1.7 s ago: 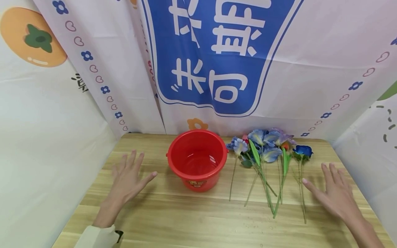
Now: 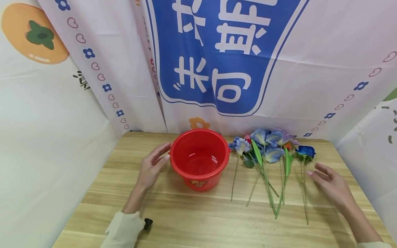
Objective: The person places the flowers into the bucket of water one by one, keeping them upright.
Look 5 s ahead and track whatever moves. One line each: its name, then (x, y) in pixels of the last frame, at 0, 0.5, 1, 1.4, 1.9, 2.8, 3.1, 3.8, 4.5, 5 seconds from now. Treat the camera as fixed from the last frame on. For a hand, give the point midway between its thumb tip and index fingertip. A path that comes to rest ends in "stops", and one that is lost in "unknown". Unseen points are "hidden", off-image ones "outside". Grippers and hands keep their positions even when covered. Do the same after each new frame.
dark blue rose: (305, 153) (305, 153) (305, 153) (305, 153) (306, 154) (309, 141) (305, 133) (288, 113) (271, 99) (256, 89)
right hand: (308, 166) (302, 169) (297, 169) (295, 169) (295, 170) (299, 159) (295, 153) (276, 137) (259, 125) (245, 115)

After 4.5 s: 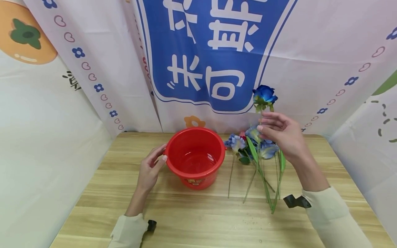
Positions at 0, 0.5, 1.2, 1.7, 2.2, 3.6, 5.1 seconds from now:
dark blue rose: (264, 96) (250, 86) (239, 76) (229, 81) (219, 91) (194, 107) (187, 120)
right hand: (254, 122) (239, 113) (225, 103) (216, 107) (209, 115) (190, 128) (185, 134)

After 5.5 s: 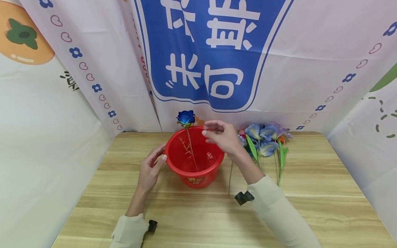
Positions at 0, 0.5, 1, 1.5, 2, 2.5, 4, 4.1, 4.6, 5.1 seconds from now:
small light blue iris: (233, 141) (233, 141) (233, 141) (233, 141) (233, 141) (233, 141) (239, 140) (240, 138) (243, 131) (243, 119)
right hand: (198, 128) (220, 126) (232, 133) (239, 140) (239, 146) (234, 152) (230, 157) (230, 156) (234, 149) (233, 139)

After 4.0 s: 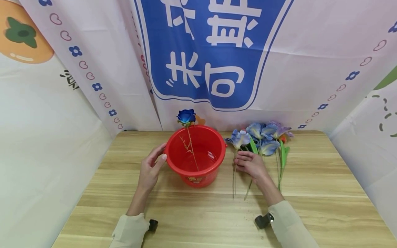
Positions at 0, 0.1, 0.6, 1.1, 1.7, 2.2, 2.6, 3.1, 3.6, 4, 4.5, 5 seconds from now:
small light blue iris: (239, 139) (240, 138) (243, 130) (243, 118) (241, 106) (232, 96) (225, 91) (215, 95) (210, 96) (205, 104) (199, 108) (193, 112)
right hand: (231, 156) (231, 155) (235, 148) (233, 139) (232, 129) (223, 121) (216, 116) (207, 118) (203, 119) (199, 124) (195, 127) (188, 132)

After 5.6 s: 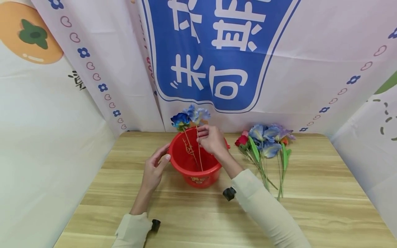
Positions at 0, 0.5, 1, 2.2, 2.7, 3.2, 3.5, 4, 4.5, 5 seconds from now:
right hand: (191, 135) (190, 136) (192, 136) (243, 136) (258, 141) (266, 146) (265, 148) (263, 152) (260, 156) (259, 157)

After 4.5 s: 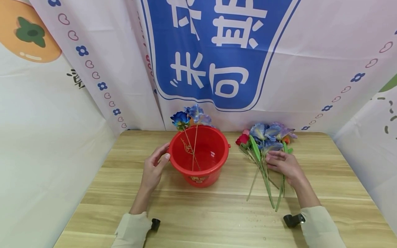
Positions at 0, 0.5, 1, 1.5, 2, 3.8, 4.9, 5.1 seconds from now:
large light blue iris: (265, 132) (265, 131) (267, 129) (270, 121) (271, 113) (255, 84) (238, 77) (233, 78)
right hand: (261, 155) (260, 156) (261, 156) (261, 152) (259, 147) (239, 124) (221, 115) (218, 117)

